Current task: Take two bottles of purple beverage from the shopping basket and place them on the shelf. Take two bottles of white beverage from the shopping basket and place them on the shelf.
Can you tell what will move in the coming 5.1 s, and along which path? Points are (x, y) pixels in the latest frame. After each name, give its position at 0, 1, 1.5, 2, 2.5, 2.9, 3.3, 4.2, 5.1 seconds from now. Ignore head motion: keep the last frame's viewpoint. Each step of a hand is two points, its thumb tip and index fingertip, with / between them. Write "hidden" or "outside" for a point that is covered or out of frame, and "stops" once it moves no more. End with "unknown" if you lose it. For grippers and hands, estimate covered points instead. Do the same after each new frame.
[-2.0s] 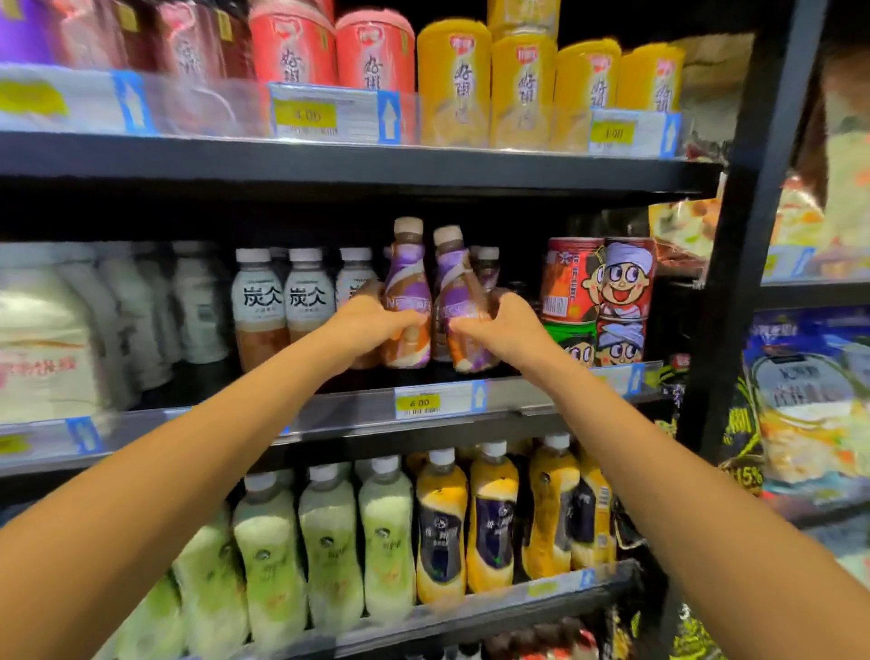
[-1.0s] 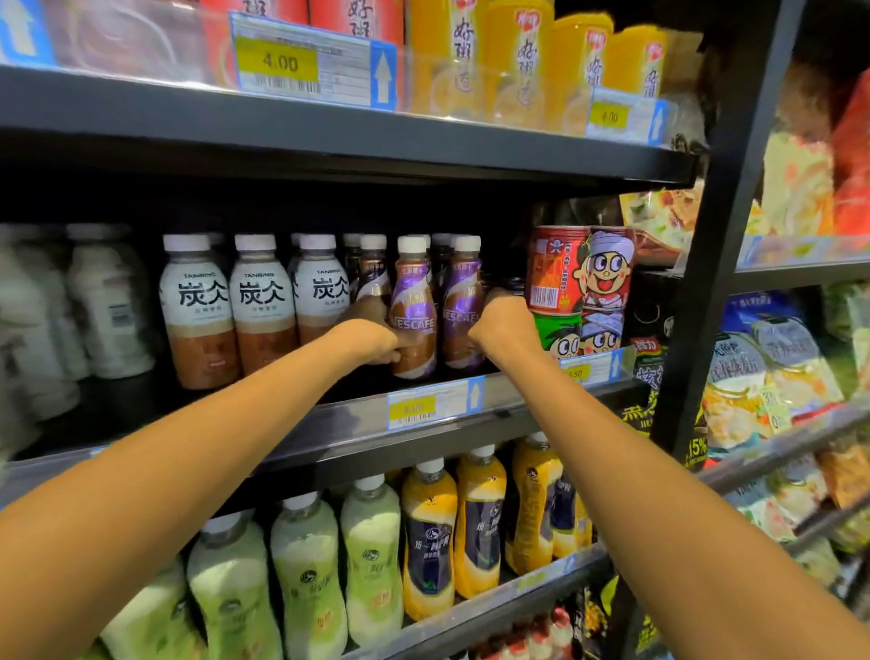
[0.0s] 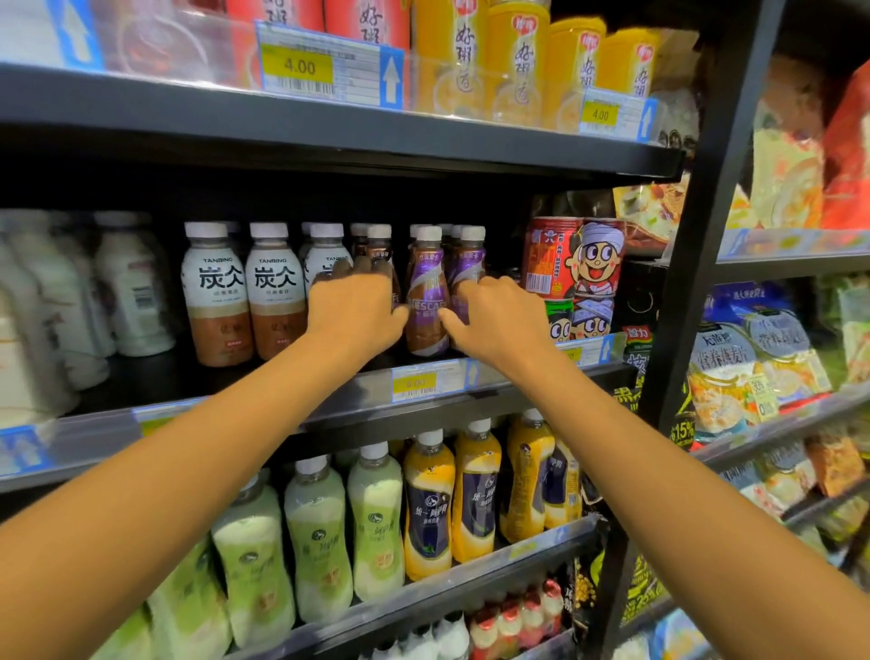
left hand: (407, 300)/(377, 273) outside outside outside outside outside outside outside outside
right hand: (440, 303)/(465, 296) outside outside outside outside outside outside outside outside

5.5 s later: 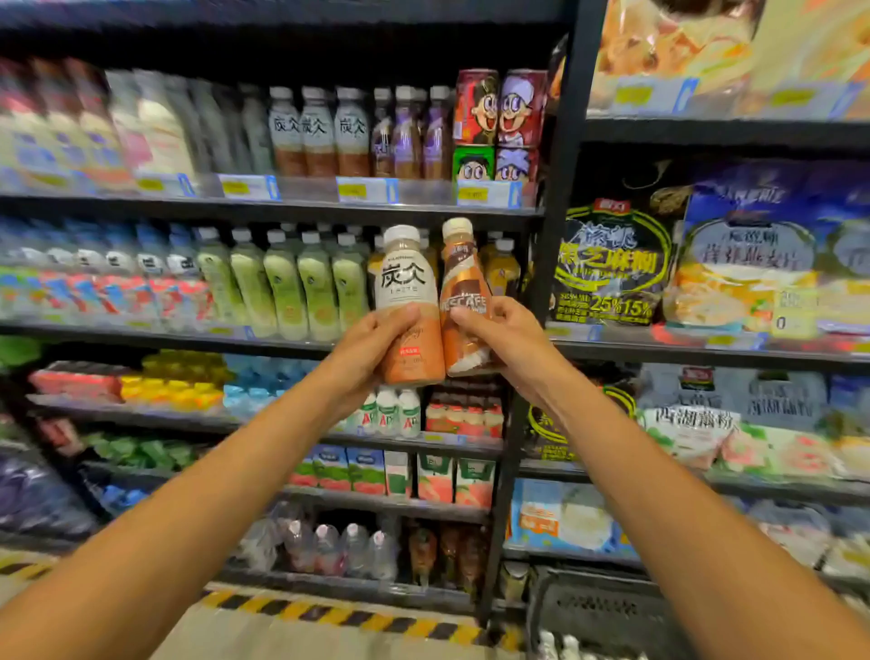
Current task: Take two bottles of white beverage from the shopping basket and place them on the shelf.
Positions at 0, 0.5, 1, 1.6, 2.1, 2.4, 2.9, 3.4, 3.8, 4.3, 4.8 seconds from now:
white latte bottle: (408, 305) (317, 153) (328, 107) (337, 141) (348, 144) (348, 144) (335, 121) stops
brown Nescafe bottle: (464, 297) (363, 147) (364, 104) (370, 140) (375, 142) (381, 144) (369, 129) stops
left hand: (424, 310)/(435, 316) (318, 132)/(328, 164) (339, 103)/(333, 120) (340, 150)/(333, 160) (344, 161)/(340, 147) (344, 159)/(339, 154) (334, 144)/(324, 126) (459, 264)/(458, 237) (667, 501)/(648, 464) (640, 617)/(622, 584) outside/(571, 635)
right hand: (450, 311)/(458, 309) (340, 140)/(353, 163) (356, 111)/(365, 117) (359, 158)/(378, 159) (388, 159)/(391, 159) (383, 157)/(401, 152) (356, 143)/(382, 147) (489, 271)/(516, 267) (739, 516)/(765, 493) (702, 636)/(713, 626) (614, 659)/(615, 652)

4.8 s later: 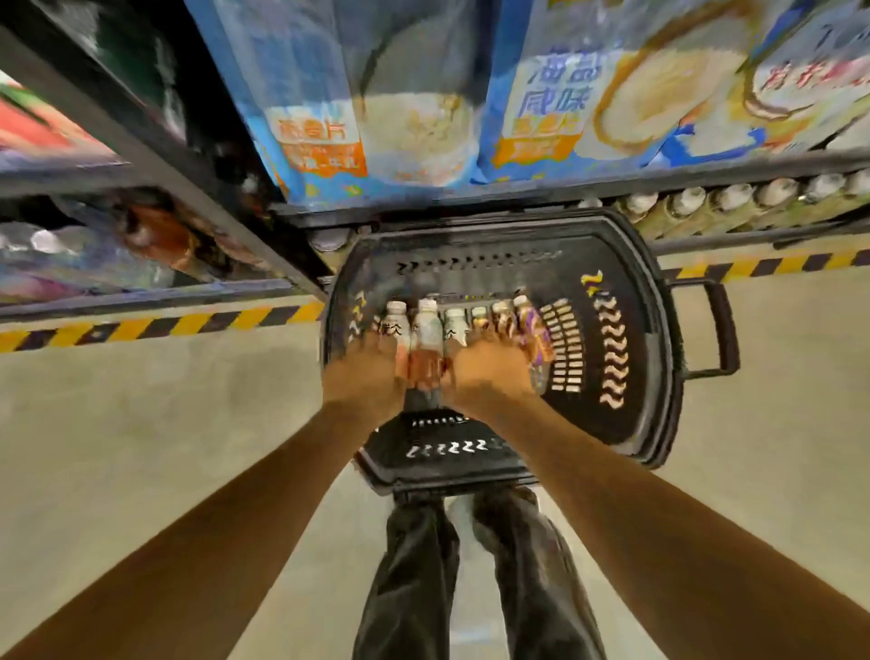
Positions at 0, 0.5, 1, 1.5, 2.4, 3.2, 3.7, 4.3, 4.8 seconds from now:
white latte bottle: (396, 333) (396, 333) (416, 337) (426, 349) hidden hidden hidden hidden hidden
white latte bottle: (427, 343) (427, 343) (463, 345) (497, 356) hidden hidden hidden hidden hidden
left hand: (394, 374)/(386, 336) (408, 347)/(388, 320) (434, 353)/(400, 331) (451, 364)/(422, 346) unknown
right hand: (444, 367)/(452, 350) (416, 342)/(435, 340) (447, 347)/(466, 336) (484, 362)/(493, 342) unknown

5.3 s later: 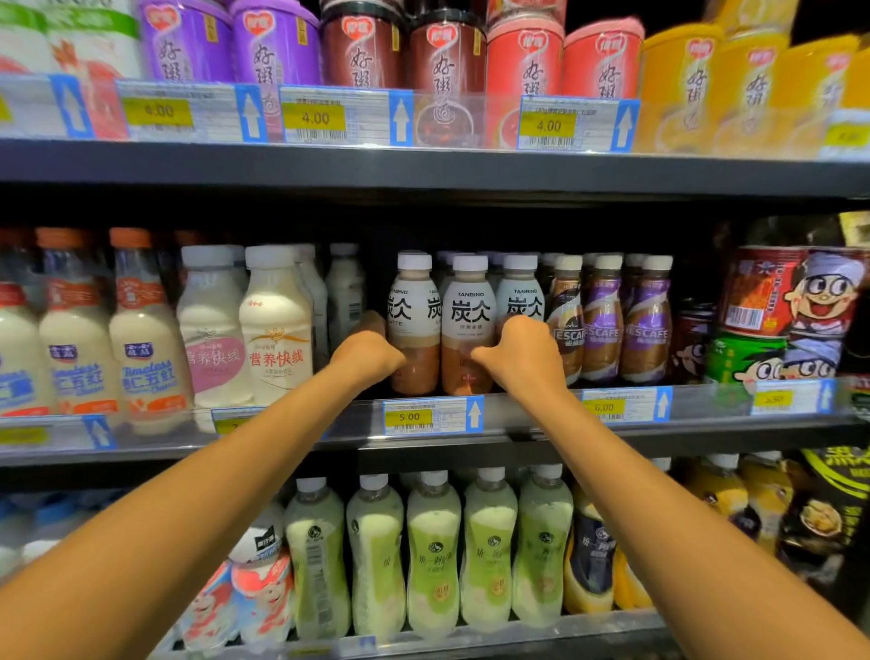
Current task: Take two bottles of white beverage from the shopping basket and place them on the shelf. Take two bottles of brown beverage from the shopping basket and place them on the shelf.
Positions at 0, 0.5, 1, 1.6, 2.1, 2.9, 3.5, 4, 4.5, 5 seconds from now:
left hand: (410, 362)/(387, 339) (409, 358)/(390, 341) (473, 363)/(440, 325) outside outside outside outside outside outside outside
right hand: (477, 348)/(506, 354) (476, 341)/(493, 342) (519, 380)/(554, 373) outside outside outside outside outside outside outside

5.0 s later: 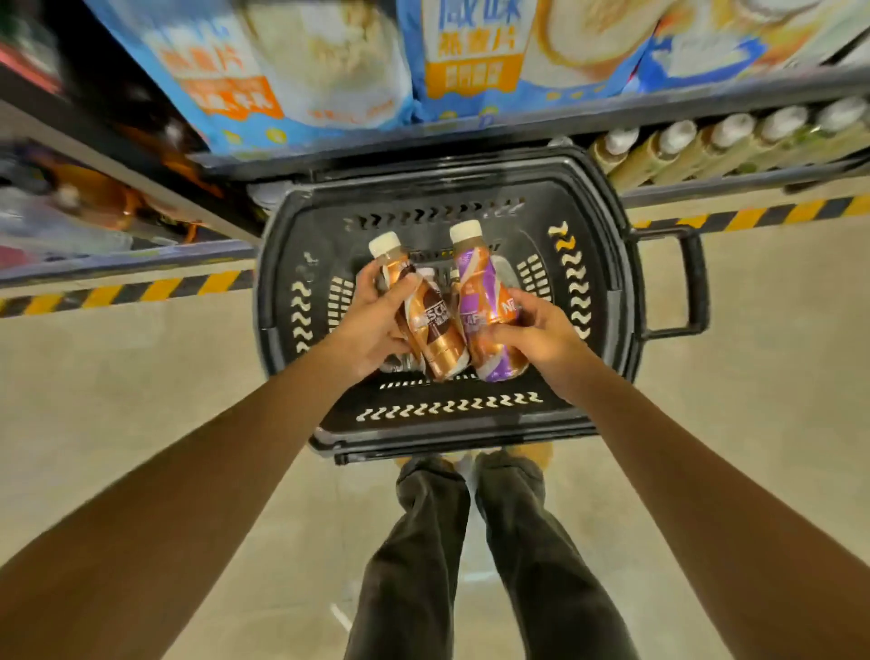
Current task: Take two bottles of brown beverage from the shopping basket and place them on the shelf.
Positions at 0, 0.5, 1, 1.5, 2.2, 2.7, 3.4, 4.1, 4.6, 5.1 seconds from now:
brown Nescafe bottle: (420, 306) (113, 505) hidden hidden hidden hidden hidden hidden hidden hidden

